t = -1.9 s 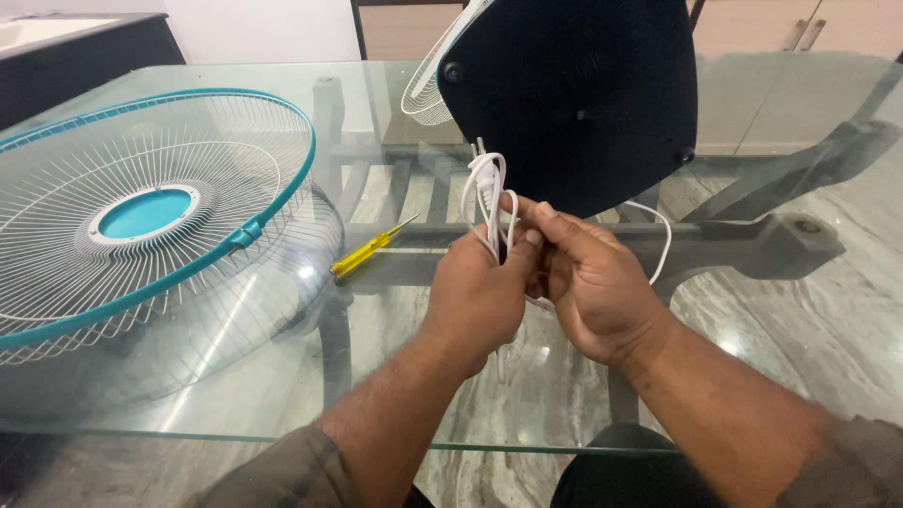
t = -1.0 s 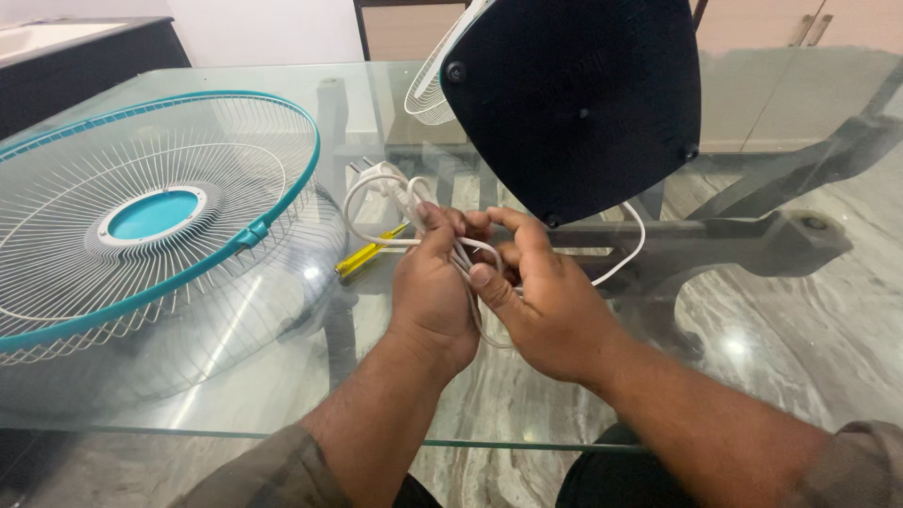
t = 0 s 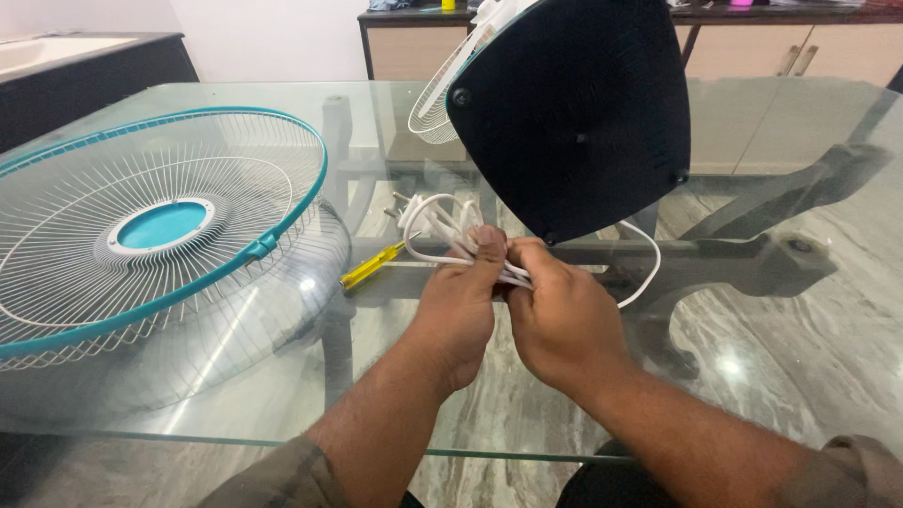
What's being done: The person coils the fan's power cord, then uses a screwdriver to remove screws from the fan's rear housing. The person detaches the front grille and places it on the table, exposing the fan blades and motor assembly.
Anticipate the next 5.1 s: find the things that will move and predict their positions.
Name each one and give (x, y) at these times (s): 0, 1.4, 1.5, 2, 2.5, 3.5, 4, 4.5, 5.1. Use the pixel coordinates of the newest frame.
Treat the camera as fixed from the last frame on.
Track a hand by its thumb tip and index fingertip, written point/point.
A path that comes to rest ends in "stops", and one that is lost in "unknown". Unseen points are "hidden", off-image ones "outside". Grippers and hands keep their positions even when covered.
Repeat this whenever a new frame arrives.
white power cord with plug: (487, 264) (479, 301) (475, 306) (467, 293) (486, 289) (501, 293) (499, 297) (507, 305) (504, 306)
left hand: (485, 232)/(517, 254) (532, 324)/(503, 228) (510, 334)/(488, 261) (475, 304)/(471, 293) (475, 279)/(458, 296) (483, 291)/(467, 301) (481, 298)/(471, 293) (494, 306)/(478, 303) (493, 307)/(479, 302)
right hand: (516, 284)/(505, 255) (487, 279)/(496, 312) (483, 291)/(502, 321) (481, 270)/(501, 318) (477, 296)/(487, 275) (500, 267)/(485, 254) (476, 269)/(480, 267) (490, 259)/(483, 263) (482, 269)/(477, 276)

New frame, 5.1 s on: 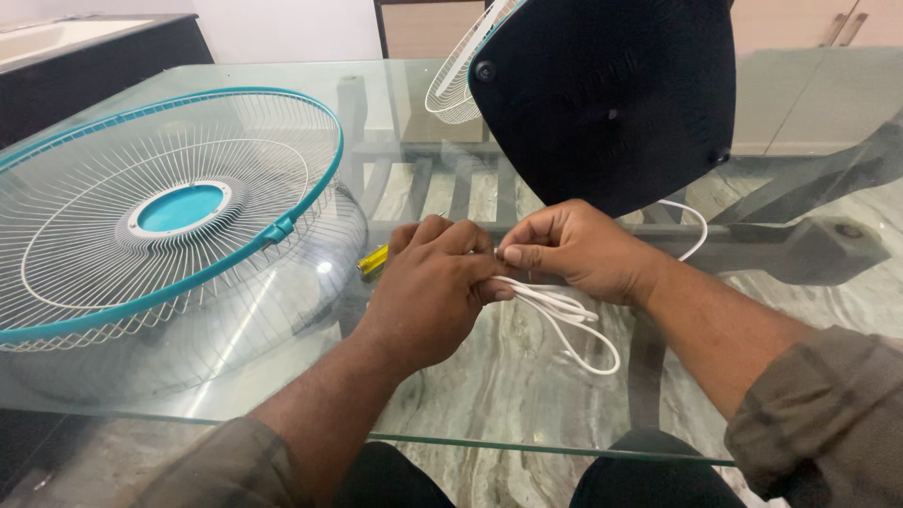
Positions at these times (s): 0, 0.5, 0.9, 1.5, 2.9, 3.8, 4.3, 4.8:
white power cord with plug: (528, 292) (513, 282) (497, 283) (515, 269) (505, 288) (505, 245) (505, 259) (517, 240)
thin rubber band: (498, 253) hidden hidden hidden hidden (442, 220) hidden hidden
left hand: (516, 293)/(501, 288) (500, 287)/(497, 279) (503, 289)/(490, 280) (421, 215)/(436, 201) (445, 238)/(462, 239) (490, 246)/(444, 195) (502, 261)/(493, 237) (546, 261)/(534, 249)
right hand: (504, 254)/(498, 261) (507, 312)/(492, 290) (499, 310)/(492, 259) (499, 280)/(497, 263) (490, 289)/(498, 277) (522, 256)/(519, 247) (495, 258)/(505, 241) (511, 250)/(521, 203)

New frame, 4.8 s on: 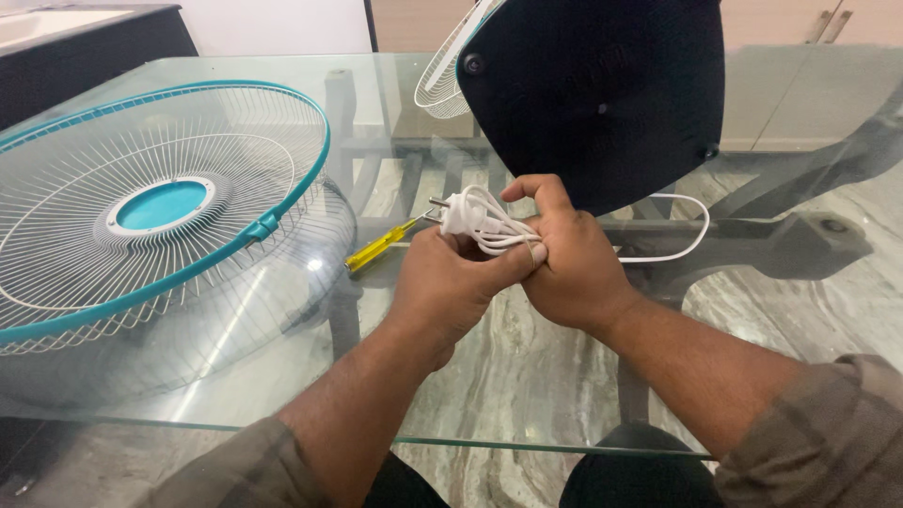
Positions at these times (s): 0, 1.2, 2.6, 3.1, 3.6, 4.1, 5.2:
white power cord with plug: (508, 233) (495, 232) (502, 214) (494, 220) (528, 179) (484, 244) (519, 210)
thin rubber band: hidden hidden hidden hidden (517, 220) hidden (513, 246)
left hand: (536, 254)/(525, 241) (481, 215)/(485, 228) (534, 253)/(538, 244) (478, 215)/(496, 208) (478, 176)/(498, 194) (441, 175)/(458, 171) (495, 267)/(501, 270)
right hand: (502, 243)/(512, 195) (509, 249)/(515, 220) (503, 224)/(503, 210) (522, 216)/(509, 242) (559, 161)/(524, 203) (510, 243)/(481, 255) (527, 194)/(507, 231)

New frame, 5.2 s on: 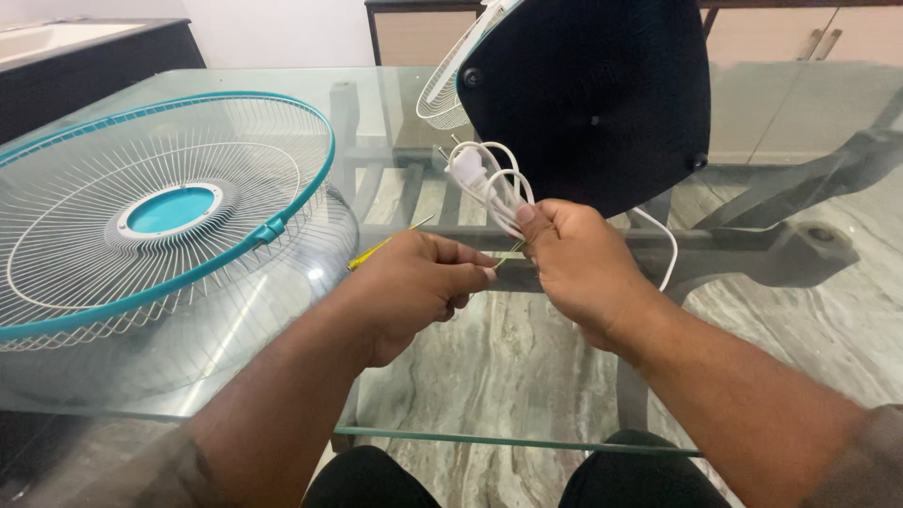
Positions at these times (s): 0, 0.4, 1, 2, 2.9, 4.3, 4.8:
white power cord with plug: (514, 219) (525, 210) (518, 220) (456, 273) (484, 272) (813, 249) (803, 256)
yellow screwdriver: (381, 248) (381, 248) (381, 248) (381, 248) (381, 248) (381, 248) (423, 257)
thin rubber band: (508, 254) (508, 244) (450, 224) (487, 256) (511, 270) hidden hidden
left hand: (491, 275)/(496, 278) (450, 210)/(458, 232) (443, 193)/(464, 206) (509, 292)/(489, 246) (470, 265)/(469, 251) (435, 274)/(420, 258) (411, 275)/(422, 252)
right hand: (521, 203)/(502, 239) (536, 202)/(516, 231) (529, 215)/(497, 235) (499, 281)/(504, 298) (500, 287)/(509, 275) (848, 265)/(833, 238) (833, 237)/(818, 214)

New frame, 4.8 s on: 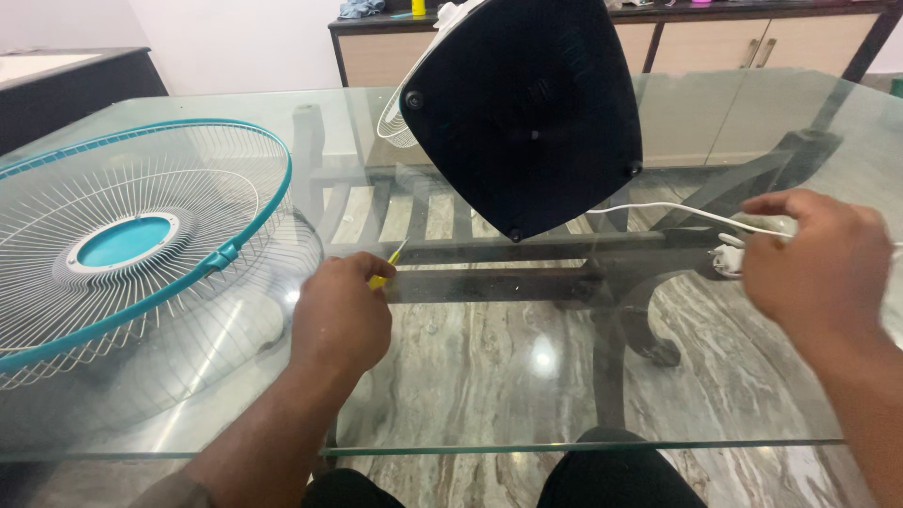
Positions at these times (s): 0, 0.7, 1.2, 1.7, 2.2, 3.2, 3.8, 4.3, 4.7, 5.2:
white power cord with plug: (741, 251) (809, 251) stops
yellow screwdriver: (382, 275) (555, 282) (563, 280) (558, 273) (550, 254) (575, 255) (676, 202) (669, 198) (661, 198) (661, 194)
left hand: (377, 293)/(388, 269) (496, 253)/(451, 227) (504, 222)/(501, 220) (506, 220)/(500, 210) (508, 221)/(500, 206) (508, 216)/(495, 204) (468, 146)/(440, 116) stops
right hand: (765, 231)/(751, 211) (538, 262)/(529, 278) (535, 268)/(529, 286) (536, 264)/(538, 293) (530, 270)/(543, 269) (557, 251)/(547, 261) (656, 215)/(649, 217) (650, 210)/(649, 213) (642, 207)/(636, 216) (647, 207)/(632, 215)

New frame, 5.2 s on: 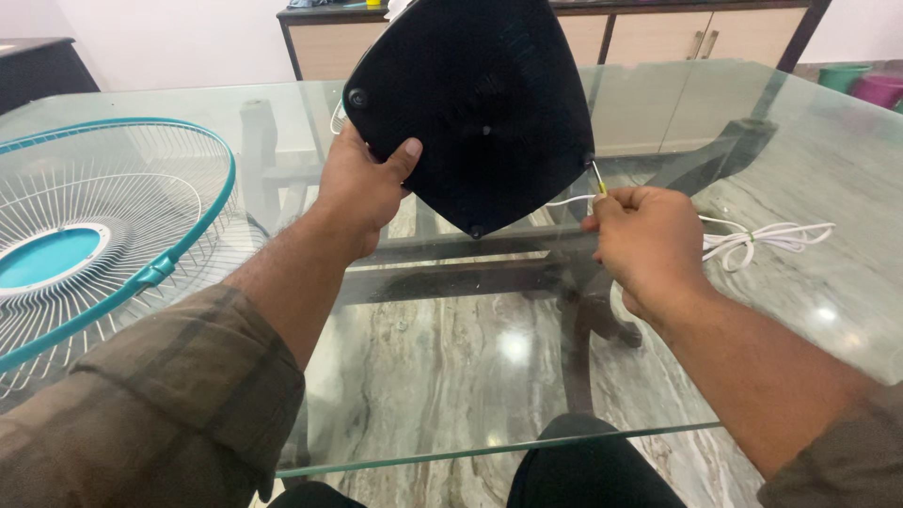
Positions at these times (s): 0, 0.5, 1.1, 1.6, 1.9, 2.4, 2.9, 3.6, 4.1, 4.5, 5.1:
yellow screwdriver: (602, 189) (606, 194) (609, 195) (611, 190) (609, 187) (623, 178) (630, 193) (624, 197) (615, 195) stops
left hand: (417, 144)/(395, 118) (420, 148)/(398, 120) (422, 146)/(399, 114) (421, 148)/(399, 117) (418, 148)/(401, 115) (419, 149)/(402, 112) (415, 147)/(376, 126) (638, 207)/(653, 219) (637, 203)/(644, 219) (633, 196)/(648, 208) (638, 194)/(649, 209)
right hand: (599, 202)/(585, 209) (597, 202)/(590, 215) (596, 198)/(605, 201) (603, 198)/(609, 200) (606, 196)/(613, 206) (624, 194)/(653, 202) (609, 162)/(615, 179) (616, 165)/(598, 192) (601, 169)/(600, 188) (597, 167)/(599, 196) (595, 170)/(595, 195)

